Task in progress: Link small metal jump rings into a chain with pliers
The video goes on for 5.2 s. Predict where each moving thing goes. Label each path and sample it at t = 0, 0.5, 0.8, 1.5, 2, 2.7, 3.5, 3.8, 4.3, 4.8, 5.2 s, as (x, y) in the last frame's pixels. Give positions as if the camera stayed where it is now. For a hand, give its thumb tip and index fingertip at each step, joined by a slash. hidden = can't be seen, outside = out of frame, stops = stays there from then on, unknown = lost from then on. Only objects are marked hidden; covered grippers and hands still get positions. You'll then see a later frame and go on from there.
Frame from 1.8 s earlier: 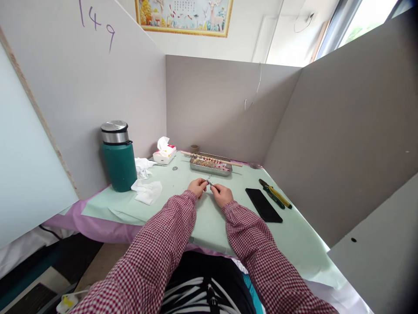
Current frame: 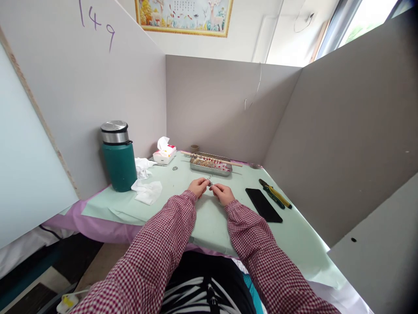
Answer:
small black-handled pliers: (214, 186) (213, 187) (212, 188) (212, 189) (211, 188) (214, 190) (212, 194) stops
small metal jump ring chain: (210, 181) (209, 181) (209, 181) (209, 181) (201, 179) (210, 185) stops
left hand: (210, 181)/(210, 186) (209, 181)/(208, 184) (210, 182)/(208, 183) (208, 181)/(209, 184) (201, 178)/(202, 181) (210, 187)/(210, 188) stops

